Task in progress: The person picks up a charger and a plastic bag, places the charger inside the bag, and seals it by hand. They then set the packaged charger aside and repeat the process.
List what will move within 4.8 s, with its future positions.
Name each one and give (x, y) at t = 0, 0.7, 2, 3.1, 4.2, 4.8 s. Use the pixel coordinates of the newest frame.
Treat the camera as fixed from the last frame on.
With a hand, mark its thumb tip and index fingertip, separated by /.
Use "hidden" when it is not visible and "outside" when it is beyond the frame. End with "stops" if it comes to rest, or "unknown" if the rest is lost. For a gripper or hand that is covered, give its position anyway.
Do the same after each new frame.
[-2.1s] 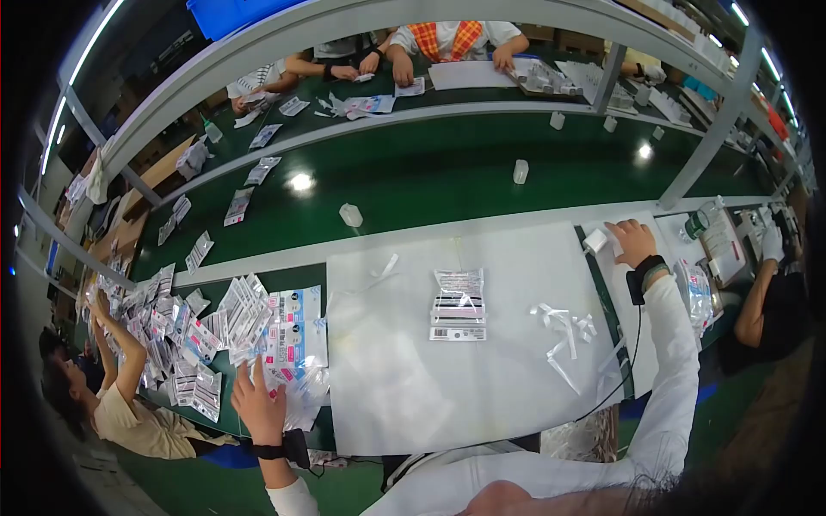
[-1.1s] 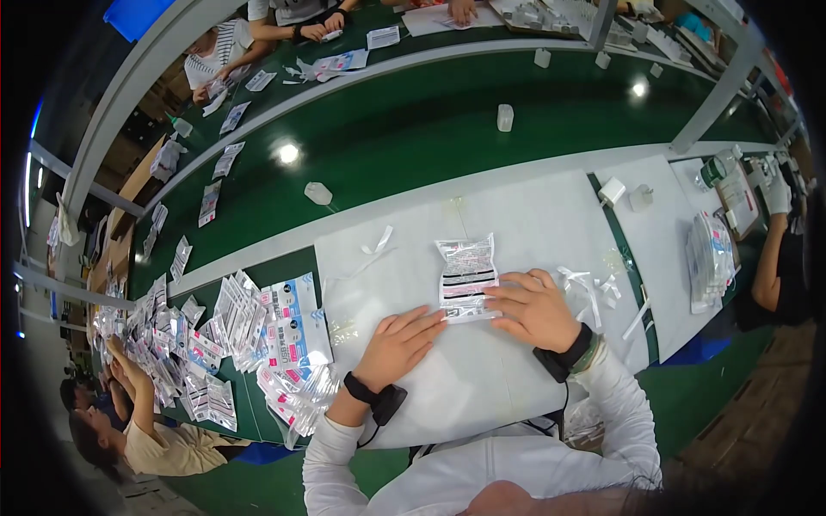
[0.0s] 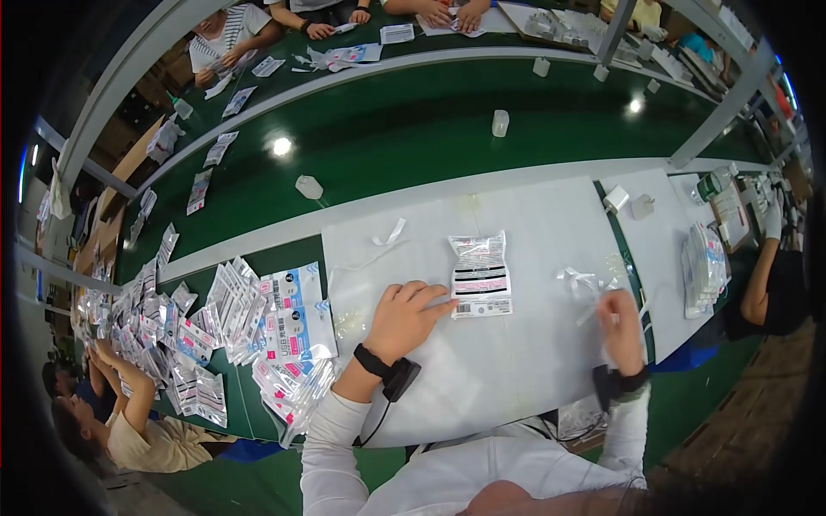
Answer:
printed plastic bag: (480, 275) (476, 278) (526, 178) (541, 147) stops
printed plastic bag: hidden hidden (317, 332) (465, 266) (480, 261) (468, 255)
white USB charger: (308, 187) (308, 187) (308, 187) (308, 187) (308, 187) (234, 225)
left hand: (432, 313)/(451, 304) (434, 310)/(461, 292) (326, 343)/(310, 324) (472, 296)/(471, 269) (491, 287)/(491, 277) (505, 286)/(509, 266)
right hand: (600, 315)/(604, 306) (537, 289)/(502, 275) (544, 164)/(532, 128) (494, 247)/(481, 222) (417, 214)/(408, 193) (278, 206)/(261, 203)

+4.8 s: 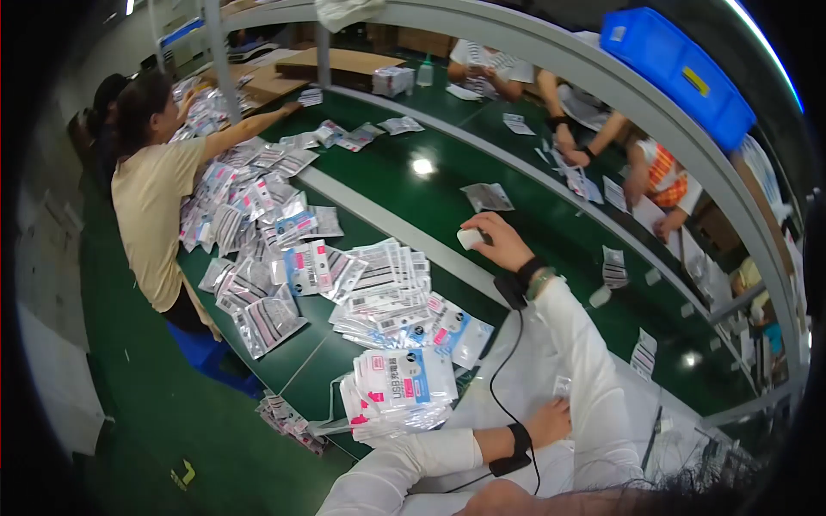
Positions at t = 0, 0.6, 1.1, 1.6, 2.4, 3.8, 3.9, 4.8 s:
printed plastic bag: (561, 391) (584, 399) (596, 398) (600, 401) (606, 417) (599, 410) (605, 415) (608, 407)
printed plastic bag: hidden (584, 394) hidden hidden hidden (558, 433) stops
white USB charger: (470, 237) (563, 432) hidden hidden hidden hidden hidden hidden
left hand: (569, 428)/(579, 416) (557, 415)/(563, 413) (559, 411)/(571, 405) (563, 399)/(574, 394) (549, 416)/(566, 402) (539, 416)/(555, 406) (543, 418)/(560, 408) (547, 414)/(564, 401)
right hand: (477, 245)/(467, 229) (562, 446)/(571, 426) (558, 419)/(577, 405) (564, 409)/(577, 393) (569, 429)/(578, 411) (592, 446)/(598, 443) (622, 460)/(627, 452) (577, 420)/(587, 399)

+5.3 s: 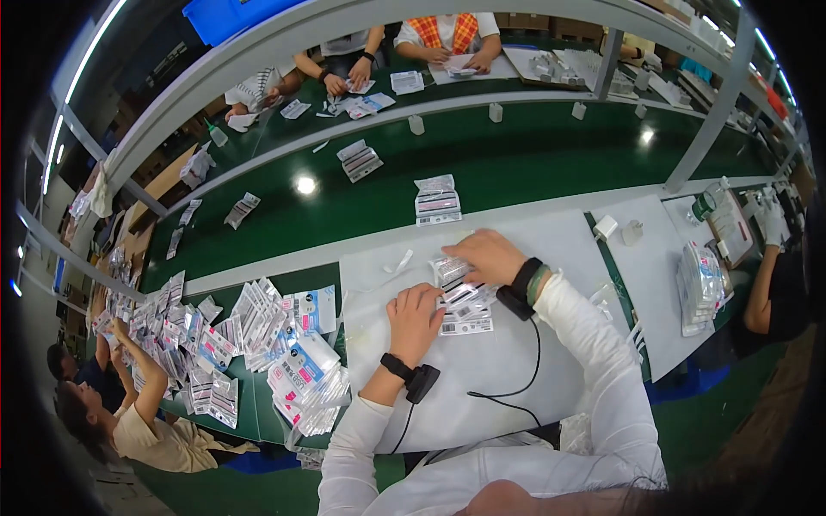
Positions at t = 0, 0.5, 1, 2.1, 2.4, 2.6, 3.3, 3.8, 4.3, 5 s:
printed plastic bag: (457, 277) (527, 182) stops
printed plastic bag: (467, 319) (468, 295) (466, 296) (468, 293) (472, 292) (472, 295) (469, 286) (466, 283) (467, 282) (478, 288)
white USB charger: (605, 226) (605, 226) (605, 226) (605, 226) (603, 219) (589, 224) (486, 316) hidden hidden hidden
left hand: (442, 312)/(441, 296) (465, 313)/(468, 296) (459, 349)/(466, 338) (457, 307)/(461, 302) (461, 304)/(467, 296) (460, 310)/(466, 302) (474, 303)/(479, 294) (477, 304)/(484, 287) (468, 296)/(471, 284) (460, 307)/(463, 288)
right hand: (470, 264)/(451, 239) (480, 284)/(467, 274) (478, 301)/(452, 283) (567, 294)/(566, 287) (602, 227)/(613, 211) (591, 234)/(593, 210) (500, 333)/(491, 306) (489, 303)/(495, 282) (488, 296)/(488, 283) (501, 309)/(499, 293)

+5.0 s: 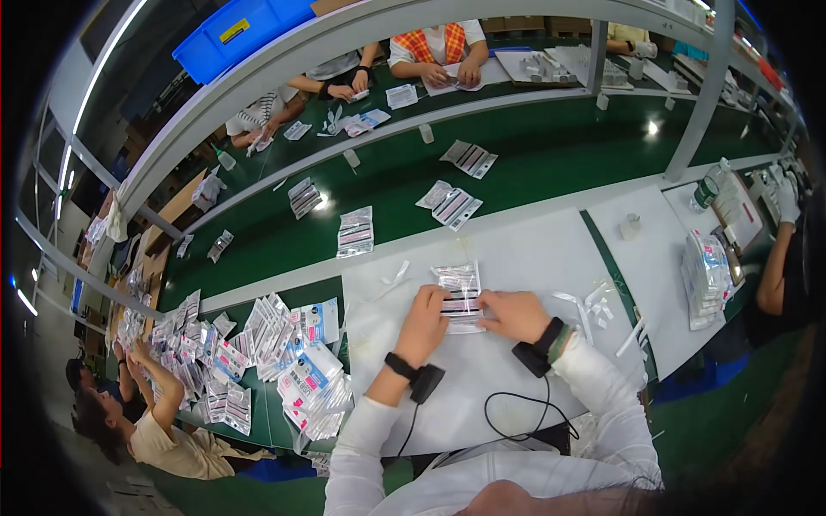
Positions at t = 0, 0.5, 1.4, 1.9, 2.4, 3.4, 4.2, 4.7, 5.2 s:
printed plastic bag: (460, 297) (461, 302) (468, 292) (471, 284) (456, 301) (458, 297) (484, 179) stops
bunch of white backing strips: (591, 307) (591, 307) (591, 307) (591, 307) (591, 307) (591, 307) (591, 307) (594, 305) (567, 306)
white backing strip: (401, 271) (401, 271) (401, 271) (401, 271) (401, 271) (401, 271) (403, 265) (546, 305) hidden
left hand: (445, 316)/(446, 297) (435, 331)/(444, 311) (444, 322)/(448, 311) (453, 320)/(457, 304) (432, 322)/(445, 309) (431, 312)/(433, 302) (397, 285)/(403, 276) (534, 301)/(537, 298) (549, 279)/(549, 274)
right hand: (485, 317)/(482, 301) (494, 317)/(481, 300) (452, 332)/(457, 325) (470, 322)/(474, 316) (543, 283)/(520, 268) (499, 292)/(491, 270) (585, 324)/(592, 266) (587, 315)/(591, 296) (560, 303)/(561, 289)

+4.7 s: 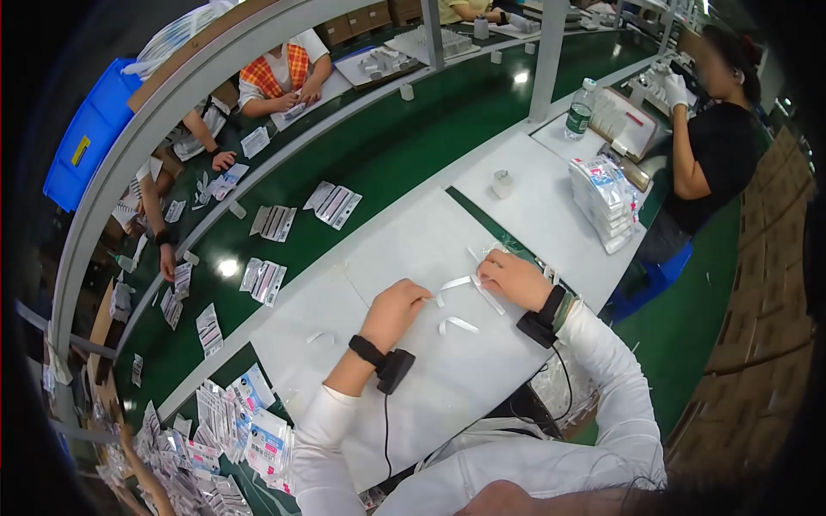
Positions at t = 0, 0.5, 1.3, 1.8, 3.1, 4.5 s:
bunch of white backing strips: (480, 284) (447, 298) (573, 355) (590, 344) (585, 345) hidden
left hand: (423, 302)/(426, 297) (427, 276)/(426, 272) (542, 327)/(548, 323) (581, 349)/(585, 344) (572, 360)/(573, 357) (306, 445)/(289, 433)
right hand: (485, 291)/(482, 273) (453, 291)/(449, 278) (572, 359)/(574, 351) (584, 359)/(589, 345) (606, 331)/(608, 320) (615, 267)/(614, 262)

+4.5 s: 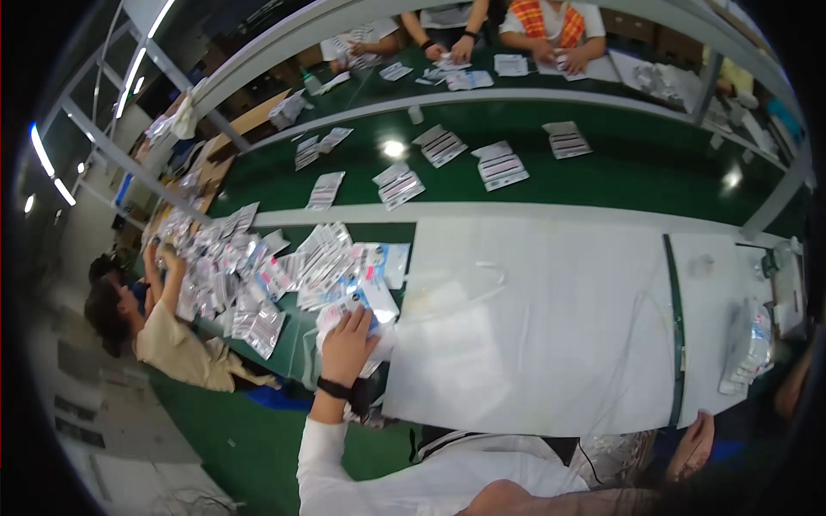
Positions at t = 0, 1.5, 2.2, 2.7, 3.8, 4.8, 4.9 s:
printed plastic bag: (365, 307) (571, 287) (573, 287) (578, 280) (582, 279) stops
white USB charger: (701, 267) (701, 267) (701, 267) (701, 267) (592, 306) (583, 306) (584, 305)
left hand: (369, 331)/(366, 311) (570, 306)/(573, 296) (559, 297)/(576, 288) (568, 293)/(580, 279) (569, 295)/(580, 283) (576, 290)/(580, 285) (578, 289)/(582, 284)
right hand: (700, 420)/(703, 416) (583, 275)/(586, 241) (571, 332)/(566, 261) (684, 246)/(693, 221) (589, 322)/(592, 299) stops

